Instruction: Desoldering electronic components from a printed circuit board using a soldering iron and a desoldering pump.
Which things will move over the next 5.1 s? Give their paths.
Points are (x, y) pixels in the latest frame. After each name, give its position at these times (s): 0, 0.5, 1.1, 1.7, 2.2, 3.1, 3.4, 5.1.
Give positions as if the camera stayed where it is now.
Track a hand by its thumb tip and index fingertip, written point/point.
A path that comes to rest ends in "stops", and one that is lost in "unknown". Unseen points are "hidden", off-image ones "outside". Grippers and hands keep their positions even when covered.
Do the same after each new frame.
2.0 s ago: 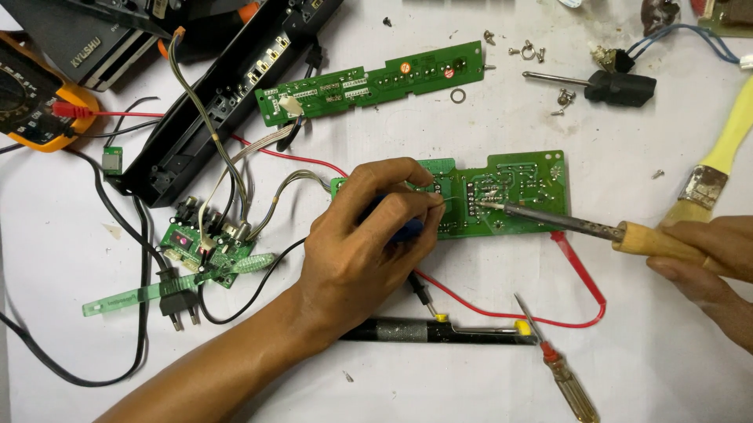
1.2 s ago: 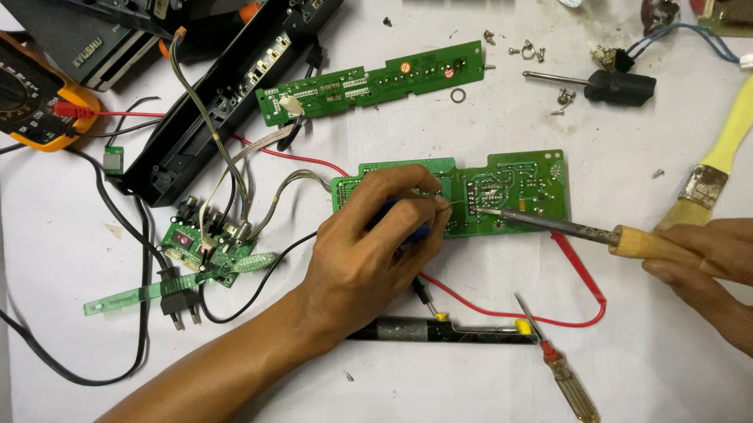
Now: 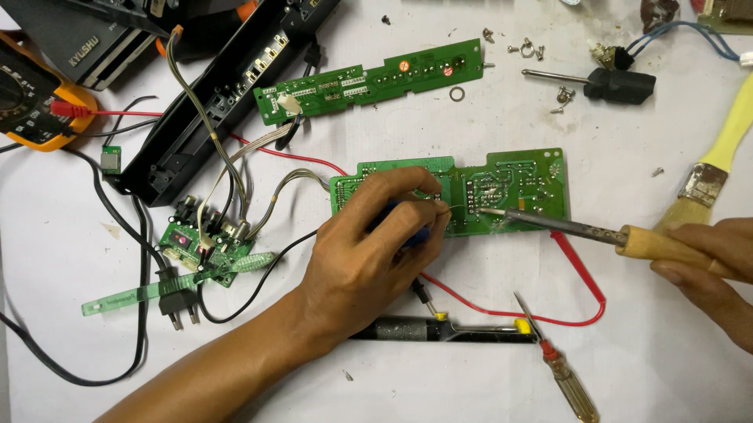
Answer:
wooden-handled soldering iron: (618, 239) (612, 241) (610, 241) (610, 241) (619, 240) (640, 214) hidden (645, 220)
blue solder wire spool: (404, 226) (406, 227) (404, 226) (407, 228) (402, 226) (429, 267) (438, 280) (438, 261)
left hand: (441, 211)/(430, 213) (439, 213)/(435, 212) (442, 213)/(434, 214) (443, 215)/(437, 216) (439, 211)/(429, 215) (473, 300)/(467, 306) (452, 264)/(430, 237) (400, 238)/(383, 160)
right hand: (670, 273)/(675, 232) (662, 274)/(665, 237) (661, 275)/(664, 235) (662, 277)/(664, 232) (672, 276)/(681, 234) (693, 247)/(703, 207) unknown

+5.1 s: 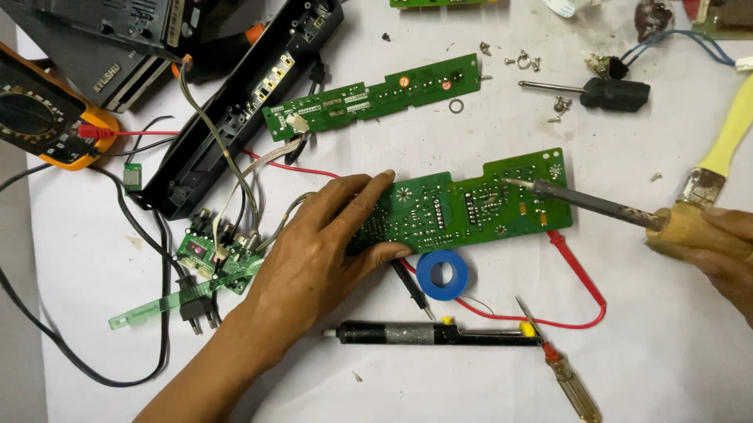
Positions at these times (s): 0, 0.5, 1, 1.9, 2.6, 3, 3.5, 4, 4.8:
wooden-handled soldering iron: (649, 221) (646, 221) (641, 221) (610, 224) (594, 214) (589, 208) (580, 216) (573, 216) (562, 223)
blue solder wire spool: (442, 274) (442, 274) (442, 274) (434, 271) (366, 210) (348, 220) stops
left hand: (405, 247)/(388, 174) (401, 243)/(384, 165) (416, 232)/(401, 165) (447, 299)/(455, 297) (375, 214)/(393, 206) (391, 222)/(398, 206) stops

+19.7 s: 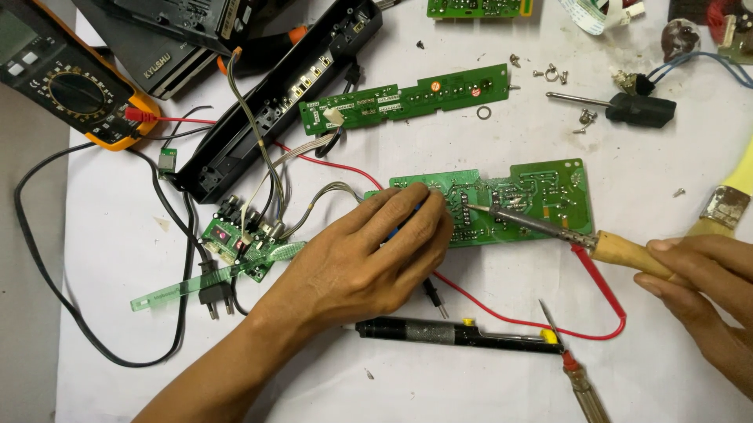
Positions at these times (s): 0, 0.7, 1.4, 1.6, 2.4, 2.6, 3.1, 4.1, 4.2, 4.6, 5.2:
left hand: (430, 230)/(445, 216) (435, 232)/(449, 215) (433, 230)/(445, 214) (420, 233)/(440, 223) (421, 224)/(438, 203) (412, 222)/(437, 204) (413, 215)/(436, 211) stops

